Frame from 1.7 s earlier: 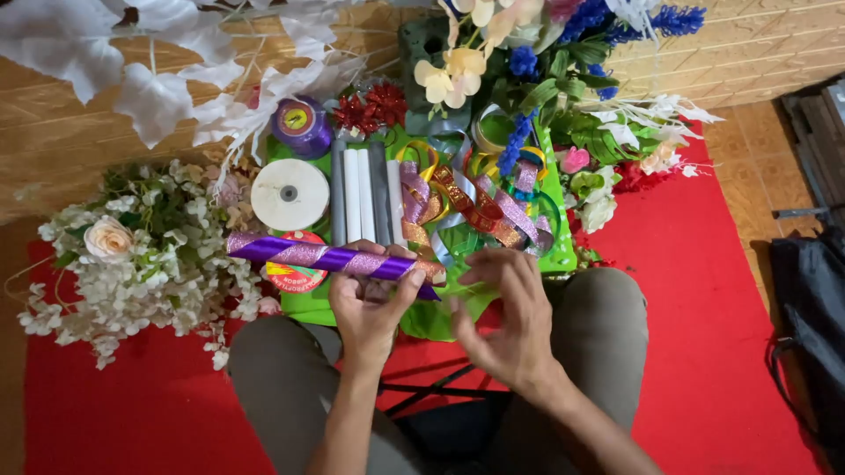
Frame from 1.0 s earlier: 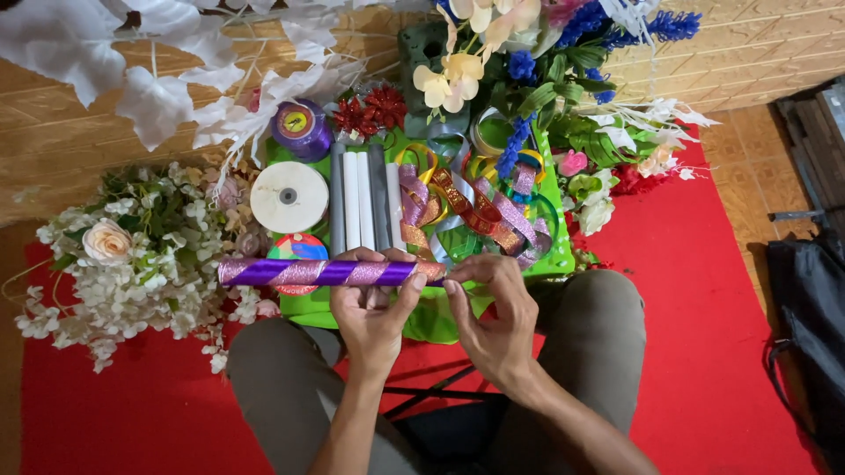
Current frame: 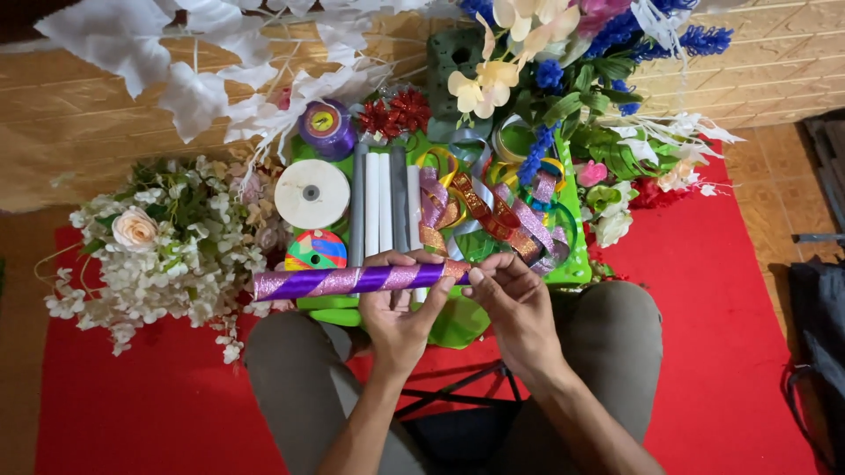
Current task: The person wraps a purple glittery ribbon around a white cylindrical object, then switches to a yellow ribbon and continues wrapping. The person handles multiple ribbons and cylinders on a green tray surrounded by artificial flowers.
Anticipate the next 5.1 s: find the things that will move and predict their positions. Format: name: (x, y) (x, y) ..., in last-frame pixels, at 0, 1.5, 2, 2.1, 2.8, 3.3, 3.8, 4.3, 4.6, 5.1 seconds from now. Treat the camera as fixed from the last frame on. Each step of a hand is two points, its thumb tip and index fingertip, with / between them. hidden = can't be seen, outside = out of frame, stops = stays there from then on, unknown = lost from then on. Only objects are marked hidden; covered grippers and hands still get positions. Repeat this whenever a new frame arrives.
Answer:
pink glitter-wrapped tube: (360, 280) (365, 268) (377, 252) (379, 253) (380, 254) (366, 239) (383, 241) (386, 228) (373, 242) (366, 239)
purple satin ribbon: (370, 278) (368, 268) (378, 252) (379, 253) (380, 254) (360, 237) (378, 239) (404, 245) (390, 259) (387, 266)
short copper glitter ribbon: (456, 272) (452, 264) (454, 264) (456, 264) (455, 262) (441, 262) (454, 268) (451, 281) (450, 288) (432, 294)
left hand: (456, 282)/(417, 266) (450, 272)/(412, 256) (448, 272)/(422, 244) (436, 268)/(426, 237) (446, 274)/(428, 235) (427, 263)/(400, 240) (428, 272)/(415, 247) (425, 297)/(454, 235) (434, 264)/(435, 253) (430, 269)/(424, 262)
right hand: (473, 273)/(477, 270) (475, 261)/(467, 243) (444, 280)/(447, 247) (449, 280)/(452, 246) (453, 279)/(455, 244) (464, 264)/(455, 247) (450, 284)/(452, 261) (468, 277)/(451, 289) (443, 293)/(437, 278) (457, 275)/(448, 274)

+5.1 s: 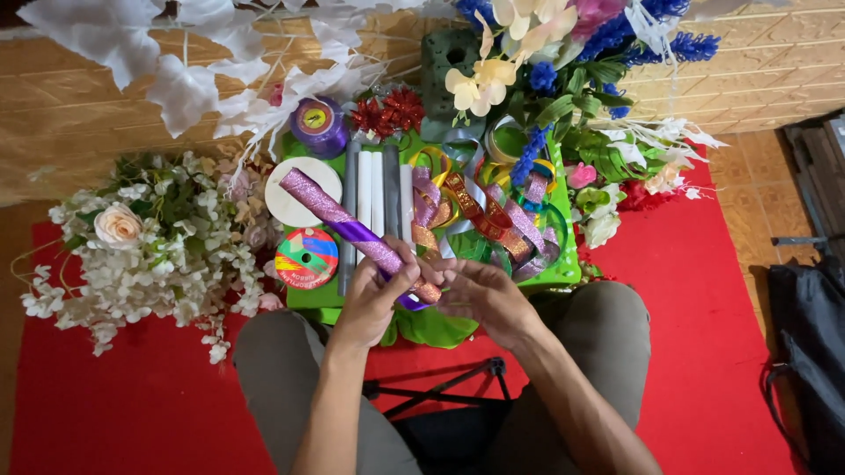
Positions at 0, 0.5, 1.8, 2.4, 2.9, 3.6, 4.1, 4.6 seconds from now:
pink glitter-wrapped tube: (360, 236) (385, 223) (407, 228) (410, 232) (407, 230) (414, 232) stops
purple satin ribbon: (380, 264) (412, 276) (415, 258) (416, 254) (412, 254) (417, 249) stops
left hand: (425, 267)/(419, 259) (428, 269)/(428, 262) (438, 272)/(438, 276) (448, 278)/(443, 277) stops
right hand: (450, 273)/(441, 273) (449, 280)/(450, 252) (449, 264)/(447, 260) (459, 261)/(454, 260) (462, 264)/(454, 259) (457, 267)/(457, 268) stops

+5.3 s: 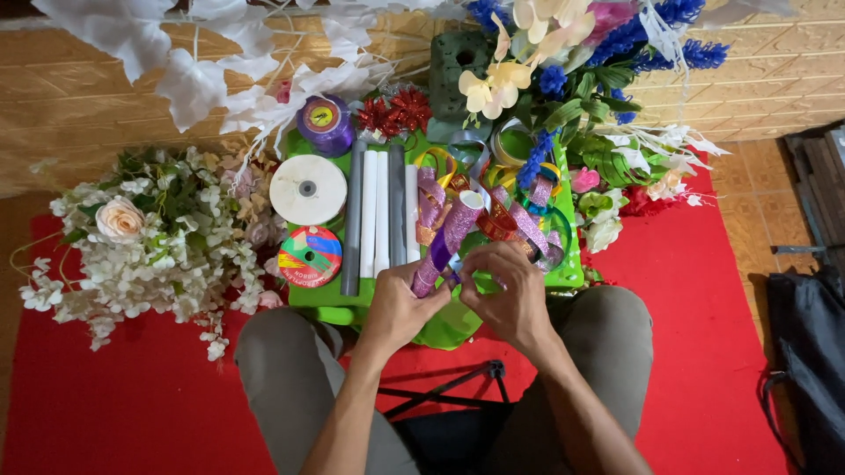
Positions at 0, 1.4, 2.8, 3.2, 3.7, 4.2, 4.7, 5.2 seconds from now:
pink glitter-wrapped tube: (444, 251) (378, 226) (391, 203) (433, 238) (438, 254) (430, 246) (388, 232) (410, 254)
purple satin ribbon: (440, 259) (385, 243) (415, 253) (460, 233) (484, 221) (484, 249) (469, 258) (446, 271)
left hand: (453, 287)/(448, 289) (422, 267)/(419, 261) (415, 250)/(399, 240) (421, 264)/(413, 266) (425, 285)/(421, 277) (418, 273)/(402, 261) (403, 259)/(400, 260) (437, 265)/(435, 287)
right hand: (462, 277)/(464, 276) (465, 289)/(457, 284) (465, 257)/(458, 242) (513, 241)/(503, 229) (524, 223)/(525, 189) (496, 232)/(484, 236) (488, 245)/(478, 245) (442, 281)/(442, 258)

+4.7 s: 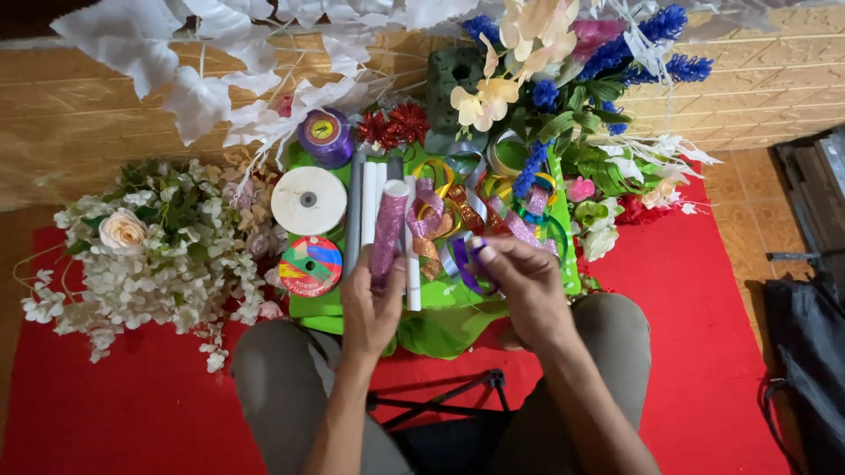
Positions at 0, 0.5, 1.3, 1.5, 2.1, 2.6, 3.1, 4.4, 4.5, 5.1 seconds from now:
pink glitter-wrapped tube: (387, 240) (408, 262) (399, 250) (364, 242) (253, 269) (276, 251) (303, 240) (333, 228) (334, 228) (318, 237)
purple satin ribbon: (466, 265) (444, 277) (444, 285) (435, 282) (377, 268) (386, 268) (398, 260) (471, 208) stops
left hand: (402, 267)/(399, 268) (435, 272)/(433, 294) (429, 274)/(430, 287) (405, 267)/(406, 277) (342, 262)/(347, 262) (364, 259)/(371, 261) (380, 258)/(386, 254) (391, 251)/(378, 228) (394, 251)/(382, 230) (374, 248)/(357, 231)
right hand: (484, 252)/(475, 252) (440, 288)/(440, 265) (452, 267)/(443, 269) (465, 261)/(459, 261) (439, 289)/(438, 288) (433, 287)/(428, 255) (421, 276)/(416, 263) (419, 286)/(416, 272) (419, 283)/(419, 275) (417, 288)/(415, 286)

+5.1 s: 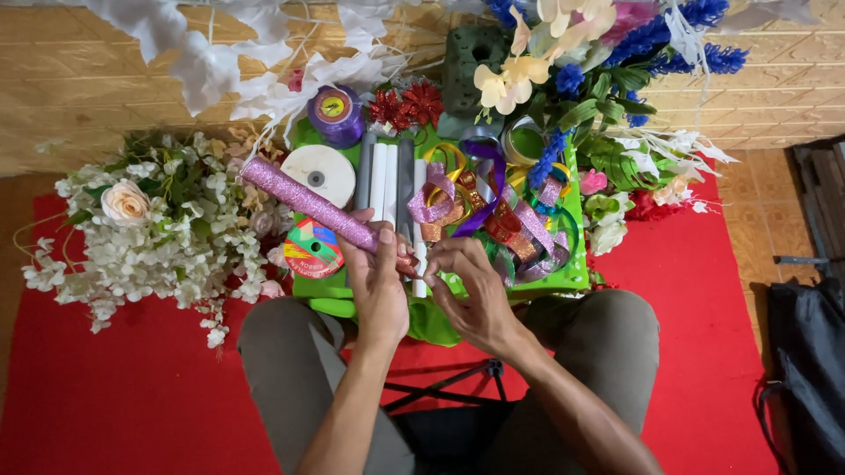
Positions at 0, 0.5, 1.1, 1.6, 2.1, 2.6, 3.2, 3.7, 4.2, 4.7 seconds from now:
pink glitter-wrapped tube: (330, 218) (307, 217) (315, 216) (359, 214) (369, 211) (383, 200) (401, 217) (429, 228) (429, 235) (453, 243)
short copper glitter ribbon: (407, 265) (386, 264) (389, 267) (414, 270) (434, 251) (444, 259) (463, 261) (455, 263) (475, 263) (497, 229)
left hand: (387, 232)/(370, 214) (362, 230)/(342, 212) (370, 231)/(351, 214) (380, 240)/(390, 217) (410, 235)/(402, 212) (427, 241)/(406, 225) (439, 254)/(429, 245) (444, 258)/(443, 259) (449, 258)/(442, 271) (447, 277)/(436, 290)
right hand: (428, 275)/(426, 273) (464, 270)/(460, 269) (461, 267)/(461, 267) (424, 281)/(424, 248) (443, 255)/(432, 244) (440, 273)/(441, 244) (447, 259)/(445, 255) (449, 259)/(450, 252) (471, 248)/(462, 246) (501, 224)/(498, 226)

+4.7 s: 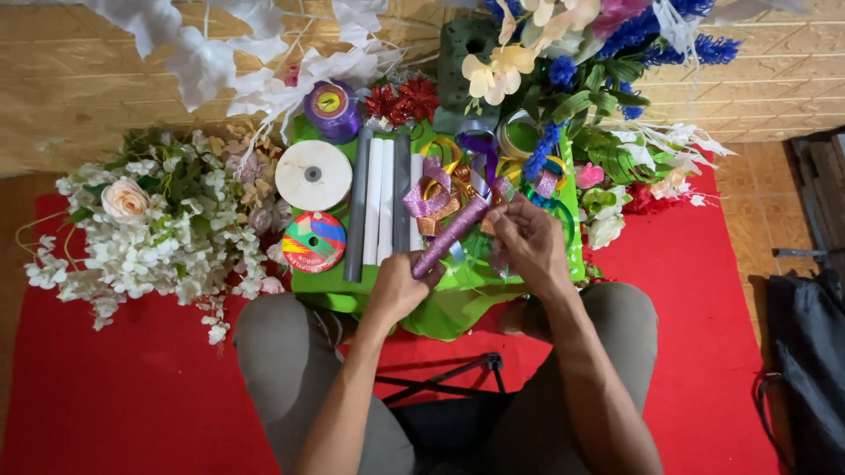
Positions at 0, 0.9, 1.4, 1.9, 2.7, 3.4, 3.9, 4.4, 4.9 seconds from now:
pink glitter-wrapped tube: (449, 237) (411, 218) (404, 219) (412, 220) (390, 219) (386, 213) (372, 219) (375, 220) (386, 219)
short copper glitter ribbon: (491, 222) hidden hidden hidden (461, 230) stops
left hand: (444, 271)/(433, 284) (435, 260)/(435, 252) (437, 252)/(433, 247) (433, 254)/(433, 252) (388, 224)/(423, 238) (389, 232)/(414, 222) (391, 230)/(404, 240) (389, 234)/(409, 244) (400, 239)/(419, 249)
right hand: (496, 217)/(492, 220) (450, 261)/(448, 255) (441, 256)/(438, 248) (446, 254)/(443, 249) (442, 268)/(452, 258) (443, 258)/(432, 248) (419, 267)/(413, 259) (419, 269)/(419, 263) (429, 273)/(428, 270)

